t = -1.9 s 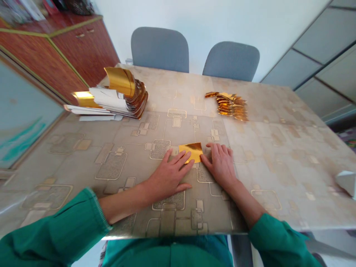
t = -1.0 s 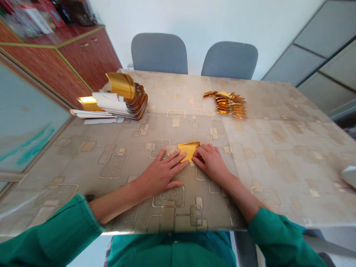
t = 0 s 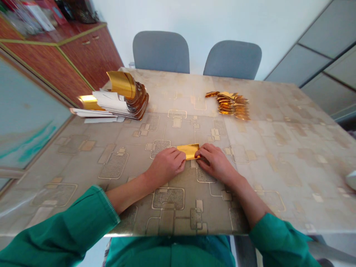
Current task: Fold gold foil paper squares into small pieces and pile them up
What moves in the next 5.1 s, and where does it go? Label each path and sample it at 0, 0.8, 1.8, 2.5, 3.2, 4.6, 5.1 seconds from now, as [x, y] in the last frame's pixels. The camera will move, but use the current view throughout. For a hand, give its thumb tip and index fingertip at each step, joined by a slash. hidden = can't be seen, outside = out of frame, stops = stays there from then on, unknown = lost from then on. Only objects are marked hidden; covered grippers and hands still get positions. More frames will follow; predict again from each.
left hand: [183, 158]/[183, 160] [180, 157]/[183, 152] [182, 157]/[180, 153] [186, 162]/[192, 158] [179, 164]/[189, 160] [182, 167]/[186, 159] [179, 160]/[181, 158]
right hand: [198, 160]/[196, 159] [196, 154]/[201, 158] [196, 153]/[201, 156] [196, 152]/[200, 150] [198, 163]/[194, 161] [195, 156]/[192, 153] [198, 156]/[200, 153]

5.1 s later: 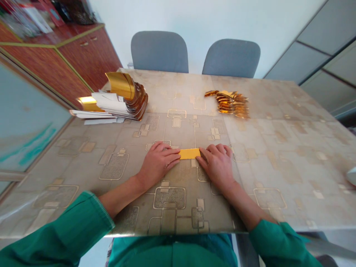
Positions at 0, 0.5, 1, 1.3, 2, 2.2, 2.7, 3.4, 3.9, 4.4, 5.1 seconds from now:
left hand: [180, 159]/[182, 158] [182, 159]/[185, 149] [182, 161]/[183, 162] [184, 166]/[183, 163] [181, 161]/[180, 161] [183, 160]/[179, 161] [182, 158]/[177, 161] [183, 158]/[181, 156] [189, 175]/[191, 163] [187, 181]/[190, 164] [178, 173]/[182, 165]
right hand: [198, 155]/[200, 152] [198, 154]/[194, 148] [200, 159]/[198, 162] [198, 165]/[197, 164] [196, 159]/[198, 161] [195, 158]/[198, 161] [195, 156]/[200, 160] [195, 156]/[200, 160] [195, 156]/[200, 159] [193, 159]/[194, 163] [197, 158]/[196, 160]

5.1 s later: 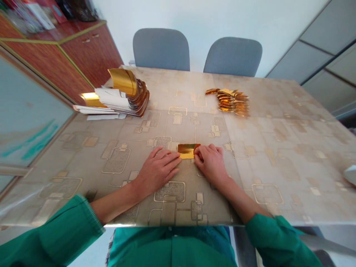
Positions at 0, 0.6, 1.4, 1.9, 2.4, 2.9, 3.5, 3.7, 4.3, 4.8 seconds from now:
gold foil paper square with white back: [189, 151] [188, 151] [189, 152] [188, 154] [190, 153] [191, 154] [190, 158] stops
left hand: [179, 168]/[182, 161] [181, 164]/[184, 160] [183, 166]/[186, 159] [183, 171]/[187, 162] [185, 173]/[188, 161] [181, 175]/[183, 165] [187, 172]/[190, 160] [186, 172]/[189, 160] [180, 171]/[182, 159] [184, 164]/[183, 161]
right hand: [197, 154]/[196, 156] [199, 152]/[200, 155] [197, 150]/[197, 149] [199, 152]/[200, 155] [194, 156]/[194, 158] [200, 158]/[193, 159] [207, 163]/[192, 159] [205, 162]/[189, 158] [212, 158]/[198, 160] [205, 162]/[193, 164]

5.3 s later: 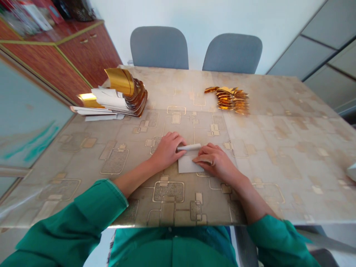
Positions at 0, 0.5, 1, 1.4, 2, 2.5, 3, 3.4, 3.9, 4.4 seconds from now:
left hand: [184, 150]/[184, 147] [184, 149]/[188, 149] [184, 159]/[190, 156] [179, 168]/[186, 161] [182, 164]/[186, 160] [183, 166]/[185, 161] [182, 169]/[188, 164] [179, 171]/[188, 165] [183, 169]/[187, 165] [182, 167]/[187, 165]
right hand: [195, 163]/[193, 164] [199, 160]/[193, 142] [196, 161]/[192, 156] [196, 161]/[193, 156] [197, 161]/[193, 156] [195, 159]/[193, 156] [199, 156]/[190, 153] [198, 155]/[192, 153] [192, 164]/[187, 166] [186, 167]/[189, 164]

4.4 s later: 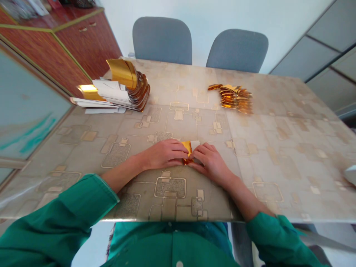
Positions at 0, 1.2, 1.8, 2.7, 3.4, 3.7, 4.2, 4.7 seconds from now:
left hand: [185, 163]/[189, 162] [190, 157]/[186, 157] [191, 155]/[186, 155] [186, 151]/[184, 153] [184, 156]/[189, 155] [182, 162]/[188, 159] [180, 160]/[188, 156] [186, 166]/[192, 162]
right hand: [188, 164]/[191, 161] [191, 161]/[196, 164] [192, 160]/[197, 163] [191, 161]/[193, 162] [191, 161]/[193, 161] [191, 161]/[193, 162] [191, 161]/[193, 162] [194, 158]/[192, 156]

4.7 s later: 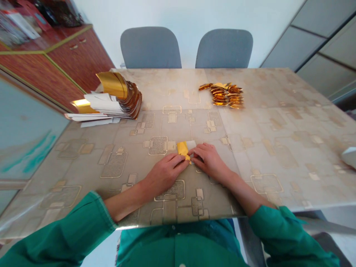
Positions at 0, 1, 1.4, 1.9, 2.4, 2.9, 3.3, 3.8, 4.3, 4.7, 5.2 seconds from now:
right hand: [191, 158]/[189, 157] [190, 163]/[189, 159] [193, 157]/[189, 156] [192, 165]/[190, 157] [195, 154]/[190, 156] [193, 160]/[193, 160] [189, 156]/[193, 158] [188, 155]/[193, 157] [188, 155]/[194, 156] [189, 153]/[195, 148] [189, 156]/[191, 153]

